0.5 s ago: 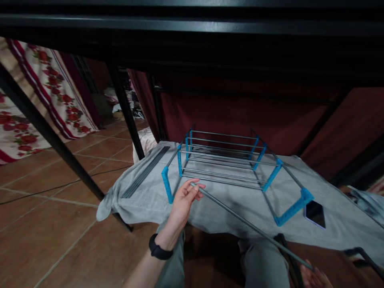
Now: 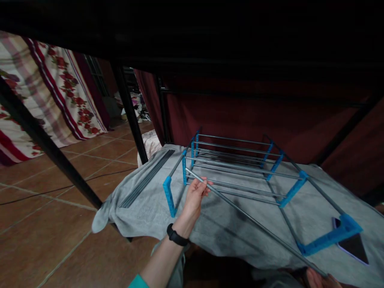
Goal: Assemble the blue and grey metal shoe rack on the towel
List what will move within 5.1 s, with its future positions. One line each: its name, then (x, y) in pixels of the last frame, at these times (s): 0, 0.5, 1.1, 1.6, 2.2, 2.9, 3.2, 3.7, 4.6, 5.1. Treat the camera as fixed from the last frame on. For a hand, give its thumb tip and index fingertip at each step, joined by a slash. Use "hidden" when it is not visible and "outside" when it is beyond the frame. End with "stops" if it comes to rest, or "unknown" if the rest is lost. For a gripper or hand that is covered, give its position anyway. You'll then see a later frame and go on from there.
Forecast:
grey metal rod: (246, 215) (234, 210) (222, 196) (227, 194) (228, 194) (230, 199) (231, 201) (230, 190) (244, 155) (228, 193)
left hand: (209, 180)/(206, 180) (200, 184)/(197, 190) (201, 193)/(201, 190) (202, 192)/(202, 191) (205, 191)/(206, 189) (214, 190)/(212, 191) (215, 191)/(213, 190) (220, 184)/(220, 184) (222, 179)/(224, 177) (222, 194)/(220, 195)

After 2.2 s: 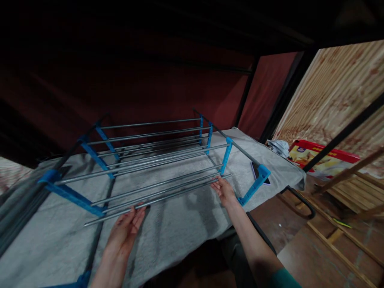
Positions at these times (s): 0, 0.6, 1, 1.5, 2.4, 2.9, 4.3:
grey metal rod: (169, 197) (175, 200) (177, 199) (162, 199) (168, 144) (168, 196) (171, 200)
left hand: (137, 210)/(135, 208) (141, 210)/(143, 208) (142, 212)/(144, 208) (143, 200)/(147, 197) (144, 192)/(151, 184) (160, 204)/(159, 204) (161, 207)/(163, 205)
right hand: (218, 175)/(219, 179) (228, 186)/(227, 181) (230, 190)/(234, 179) unknown

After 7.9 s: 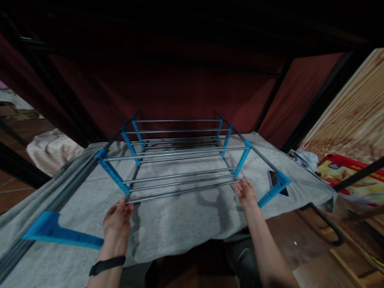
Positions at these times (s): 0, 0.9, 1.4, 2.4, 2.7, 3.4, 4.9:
left hand: (127, 200)/(123, 203) (129, 203)/(123, 201) (126, 204)/(124, 200) (132, 197)/(128, 200) (132, 196)/(125, 195) (129, 197)/(125, 194) (126, 202)/(123, 199)
right hand: (240, 180)/(244, 179) (237, 178)/(243, 177) (239, 179)/(243, 177) (241, 185)/(244, 183) (241, 187)/(245, 183) (241, 188)/(245, 183) (241, 184)/(245, 181)

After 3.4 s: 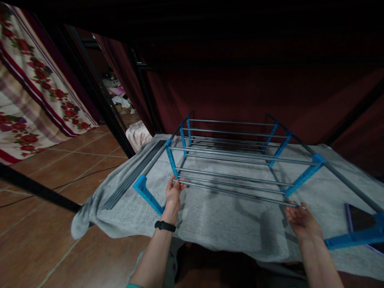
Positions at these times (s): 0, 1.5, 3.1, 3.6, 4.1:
grey metal rod: (230, 193) (228, 192) (231, 225) outside (217, 201)
left hand: (179, 180)/(176, 176) (177, 183)/(175, 180) (171, 192)/(158, 166) (176, 268)/(152, 193) (208, 192)/(181, 155)

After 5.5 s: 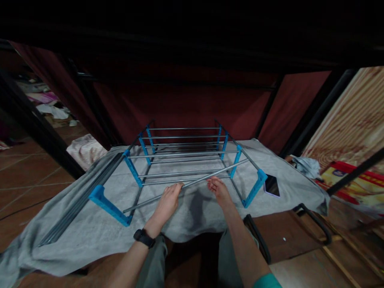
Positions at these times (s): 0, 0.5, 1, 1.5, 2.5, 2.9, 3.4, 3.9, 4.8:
grey metal rod: (189, 185) (183, 192) (187, 192) (191, 190) stops
left hand: (175, 193)/(184, 187) (175, 197)/(181, 193) (172, 200)/(173, 198) (162, 200)/(165, 197) (148, 195)/(141, 193) (149, 192)/(145, 193) (150, 191)/(145, 192) (145, 194)/(145, 192) (147, 196)/(136, 191)
right hand: (212, 181)/(212, 179) (217, 177)/(219, 178) (223, 178)/(225, 180) (230, 175)/(232, 180) (229, 176)/(234, 183) (226, 178)/(232, 181) (225, 178)/(230, 179) (237, 178)/(236, 178) (234, 179)/(239, 176)

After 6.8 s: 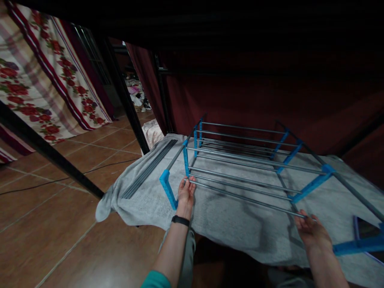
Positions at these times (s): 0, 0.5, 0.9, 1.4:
right hand: (303, 221)/(312, 217) (301, 217)/(308, 215) (300, 204)/(308, 209) (304, 200)/(309, 201)

